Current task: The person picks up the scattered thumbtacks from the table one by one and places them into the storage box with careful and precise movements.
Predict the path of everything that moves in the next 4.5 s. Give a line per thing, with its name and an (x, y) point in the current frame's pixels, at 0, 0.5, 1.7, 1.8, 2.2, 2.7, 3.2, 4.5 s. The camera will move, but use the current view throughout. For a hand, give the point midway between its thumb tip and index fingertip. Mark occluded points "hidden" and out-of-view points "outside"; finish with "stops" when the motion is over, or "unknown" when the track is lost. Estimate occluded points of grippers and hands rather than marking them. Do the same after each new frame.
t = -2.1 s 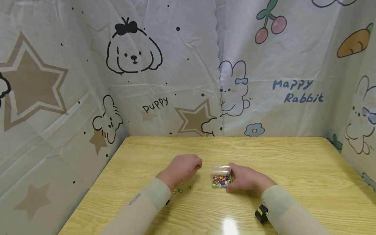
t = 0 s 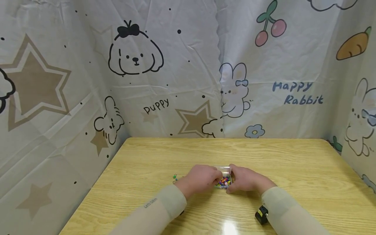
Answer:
left hand: (211, 178) (211, 181) (172, 170) (171, 171) (171, 170) (172, 169) (172, 169) (212, 181)

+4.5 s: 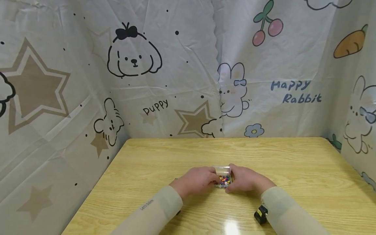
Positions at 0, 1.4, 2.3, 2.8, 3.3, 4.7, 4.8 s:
left hand: (211, 181) (185, 172) (212, 177) (212, 180) (191, 165) (198, 174) (203, 174)

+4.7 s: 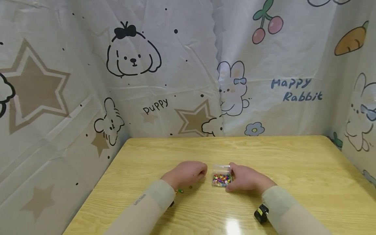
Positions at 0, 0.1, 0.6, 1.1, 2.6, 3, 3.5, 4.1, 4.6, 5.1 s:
left hand: (199, 173) (203, 173) (210, 174) (210, 176) (178, 172) (185, 171) (208, 179) (208, 178) (183, 168) (179, 172)

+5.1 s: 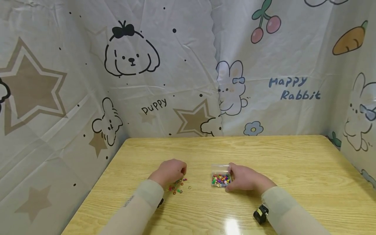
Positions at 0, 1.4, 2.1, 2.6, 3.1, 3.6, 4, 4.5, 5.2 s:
left hand: (178, 172) (207, 179) (214, 178) (213, 176) (191, 167) (182, 175) (185, 176) (195, 174) (211, 177)

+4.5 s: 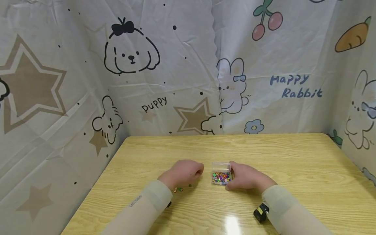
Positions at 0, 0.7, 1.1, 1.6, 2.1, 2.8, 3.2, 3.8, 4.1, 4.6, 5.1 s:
left hand: (195, 172) (211, 175) (208, 174) (191, 175) (189, 176) (210, 176) (215, 177) (214, 178) (209, 180) (199, 196) (197, 193)

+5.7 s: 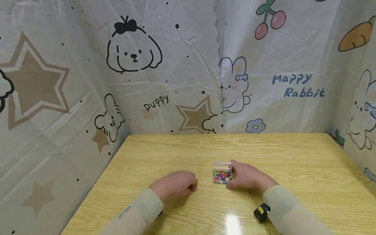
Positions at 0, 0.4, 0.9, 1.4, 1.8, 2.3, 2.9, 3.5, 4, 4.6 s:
left hand: (188, 188) (185, 187) (189, 183) (212, 179) (216, 176) (192, 166) (188, 182) (196, 178) (214, 173) (203, 167)

